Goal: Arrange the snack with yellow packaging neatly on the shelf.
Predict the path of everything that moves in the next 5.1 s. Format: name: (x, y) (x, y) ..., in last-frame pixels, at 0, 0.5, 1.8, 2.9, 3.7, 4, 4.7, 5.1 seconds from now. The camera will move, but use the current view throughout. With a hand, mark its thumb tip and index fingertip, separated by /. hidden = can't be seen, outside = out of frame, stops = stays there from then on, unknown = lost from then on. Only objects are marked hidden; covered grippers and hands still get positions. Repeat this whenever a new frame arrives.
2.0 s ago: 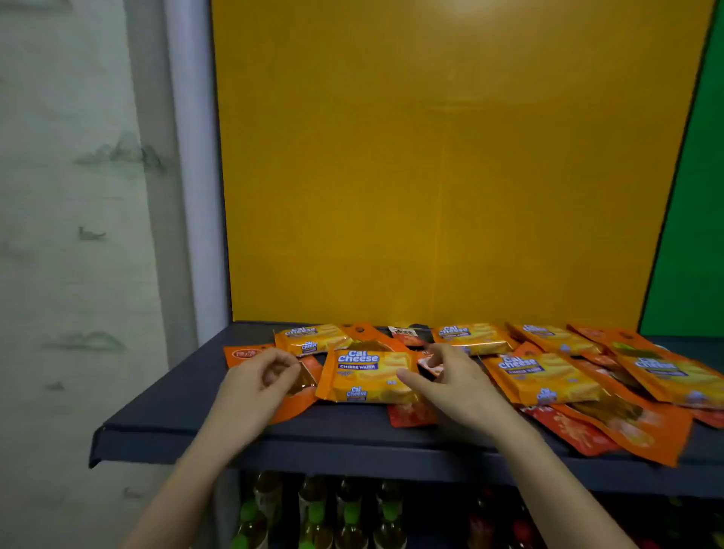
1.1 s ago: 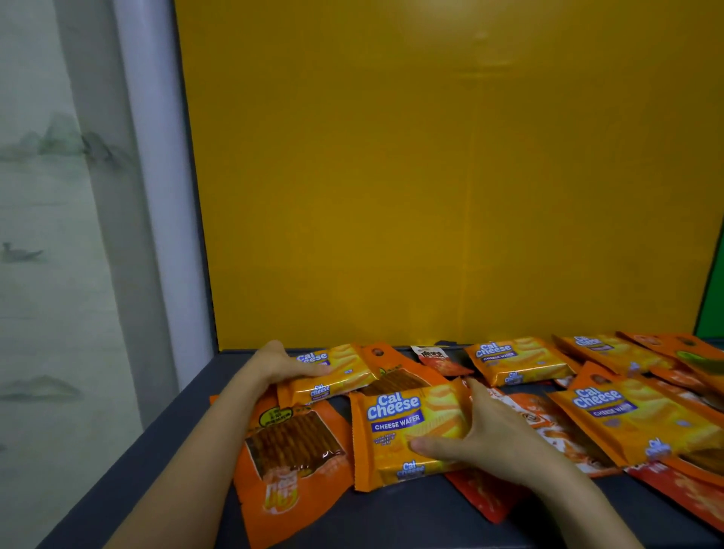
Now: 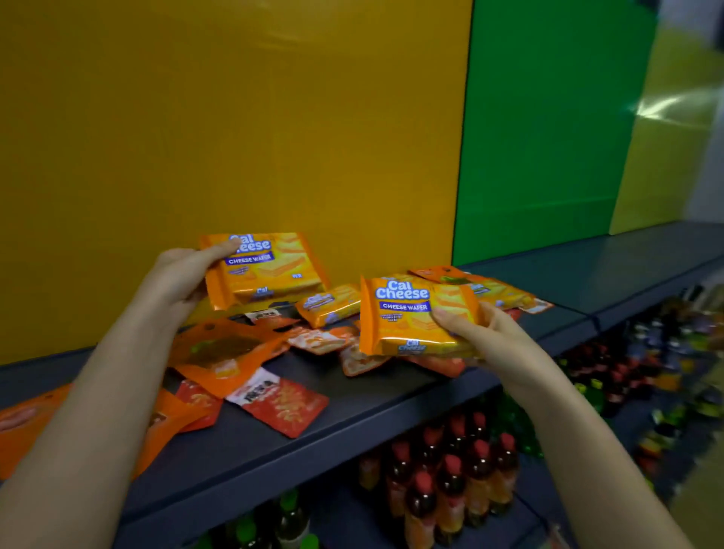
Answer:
yellow Cal Cheese wafer pack: (264, 271) (518, 281) (519, 264) (510, 262) stops
yellow Cal Cheese wafer pack: (420, 317) (663, 323) (569, 280) (551, 273) stops
yellow Cal Cheese wafer pack: (404, 284) (404, 284) (404, 284) (404, 284) (404, 284) (409, 284) (406, 265) (468, 216)
yellow Cal Cheese wafer pack: (498, 292) (498, 292) (498, 292) (498, 292) (498, 292) (484, 297) (489, 287) (548, 246)
left hand: (238, 241)/(226, 254) (506, 256)/(500, 266) (513, 250)/(496, 256) (505, 249)/(495, 252) (404, 267)/(378, 289) (414, 274)/(393, 296) (414, 265)/(396, 262) (472, 216)/(473, 214)
right hand: (434, 312)/(437, 302) (679, 314)/(666, 311) (581, 267)/(572, 262) (561, 254)/(547, 250) (495, 289)/(485, 276) (489, 292)/(480, 273) (491, 278)/(485, 258) (553, 239)/(550, 230)

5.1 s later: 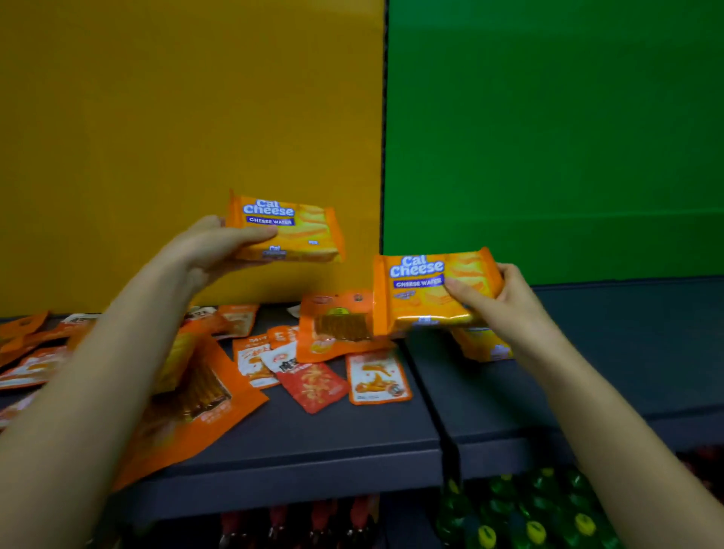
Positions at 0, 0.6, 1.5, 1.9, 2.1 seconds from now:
yellow Cal Cheese wafer pack: (285, 230) (526, 370) (552, 384) stops
yellow Cal Cheese wafer pack: (437, 292) (629, 299) (608, 313) (569, 299) (565, 302)
left hand: (278, 231)/(274, 228) (524, 368)/(515, 358) (531, 336)/(485, 338) (560, 301)/(530, 294) (558, 298)/(526, 289)
right hand: (442, 282)/(473, 264) (656, 292)/(670, 277) (635, 301)/(653, 294) (596, 286)/(606, 286) (592, 287)/(605, 287)

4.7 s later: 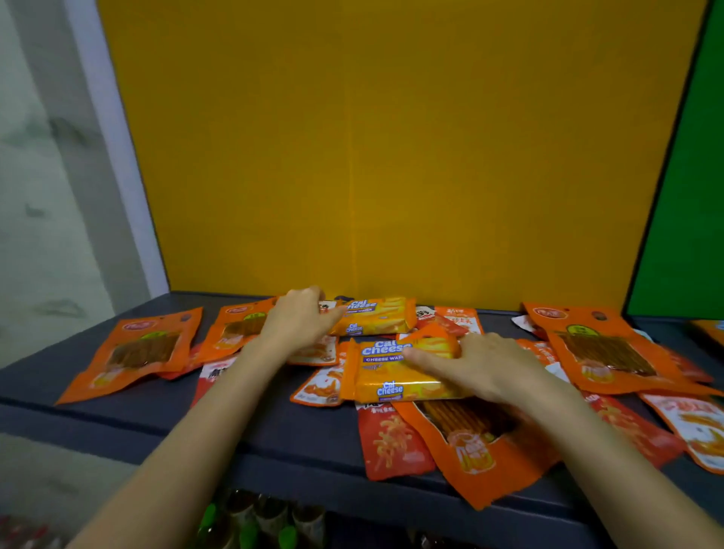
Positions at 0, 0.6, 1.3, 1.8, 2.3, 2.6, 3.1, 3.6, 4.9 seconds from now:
yellow Cal Cheese wafer pack: (371, 316) (373, 309) (379, 272) (604, 285) outside outside outside outside outside
yellow Cal Cheese wafer pack: (402, 369) (394, 372) (489, 335) outside hidden hidden outside outside outside
left hand: (343, 304)/(320, 304) (379, 315)/(356, 308) (368, 260)/(357, 258) (594, 261)/(589, 265) outside outside outside outside outside
right hand: (407, 355)/(452, 357) (396, 361)/(446, 368) (511, 331)/(523, 326) outside unknown

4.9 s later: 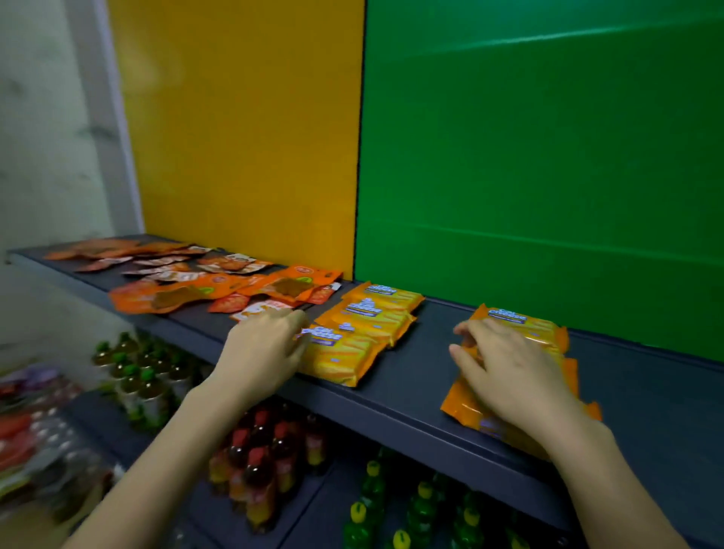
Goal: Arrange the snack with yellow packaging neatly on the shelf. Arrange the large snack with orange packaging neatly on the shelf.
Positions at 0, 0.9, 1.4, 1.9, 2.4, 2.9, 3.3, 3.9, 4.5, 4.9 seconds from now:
large orange snack-stick pouch: (175, 294) (175, 294) (175, 294) (177, 301) (175, 299) (164, 290) (157, 249) (290, 310) (524, 435) outside
large orange snack-stick pouch: (292, 284) (292, 284) (292, 284) (292, 285) (291, 286) (295, 274) (278, 256) (352, 409) outside outside
left hand: (313, 326)/(309, 316) (70, 311)/(75, 309) (153, 276)/(145, 275) (174, 292)/(186, 285) (182, 291)/(190, 266) (173, 280)/(184, 267) (166, 239)/(168, 226) (290, 286)/(300, 273) (508, 392)/(513, 367) outside
right hand: (447, 334)/(449, 318) (187, 311)/(198, 301) (229, 275)/(241, 273) (273, 275)/(303, 284) (265, 284)/(291, 299) (268, 276)/(286, 280) (255, 256)/(266, 254) (333, 414)/(337, 417) outside outside

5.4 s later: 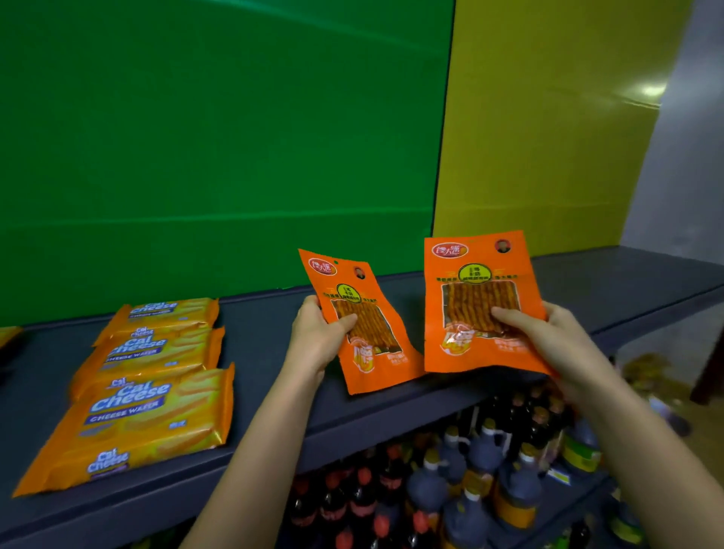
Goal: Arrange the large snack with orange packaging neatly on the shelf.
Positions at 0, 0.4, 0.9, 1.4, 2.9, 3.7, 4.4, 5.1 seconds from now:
large orange snack-stick pouch: (362, 323) (339, 312) (304, 315) (320, 301) stops
large orange snack-stick pouch: (481, 303) (414, 302) (373, 330) (345, 345) hidden hidden hidden hidden
left hand: (355, 314)/(342, 298) (338, 305)/(323, 296) (311, 309)/(299, 309) (287, 290)/(276, 287) unknown
right hand: (491, 308)/(491, 307) (424, 302)/(420, 300) (386, 323)/(385, 315) (360, 337)/(376, 313) unknown

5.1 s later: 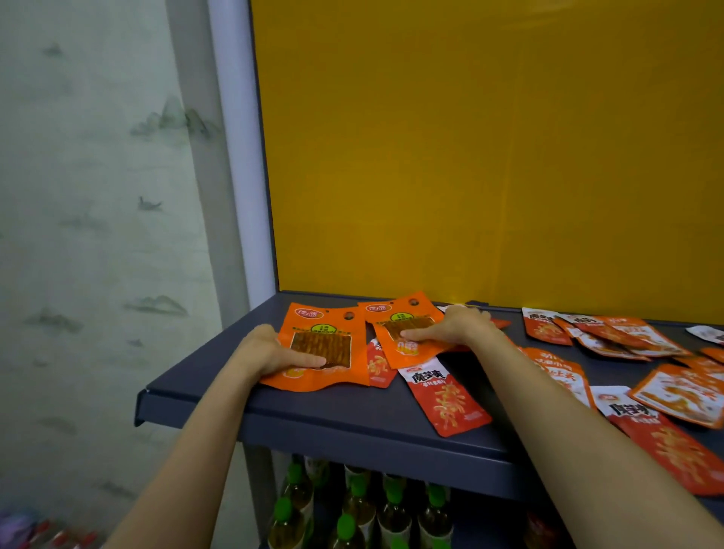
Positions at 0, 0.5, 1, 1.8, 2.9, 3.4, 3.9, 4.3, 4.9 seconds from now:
large orange snack-stick pouch: (320, 346) (317, 332) (348, 273) outside hidden hidden outside outside outside
large orange snack-stick pouch: (407, 328) (411, 322) (509, 280) hidden hidden hidden hidden hidden outside
left hand: (325, 358)/(286, 351) (316, 344)/(303, 333) (344, 278)/(322, 256) outside unknown
right hand: (399, 332)/(447, 324) (406, 327)/(442, 322) (519, 281)/(532, 278) unknown

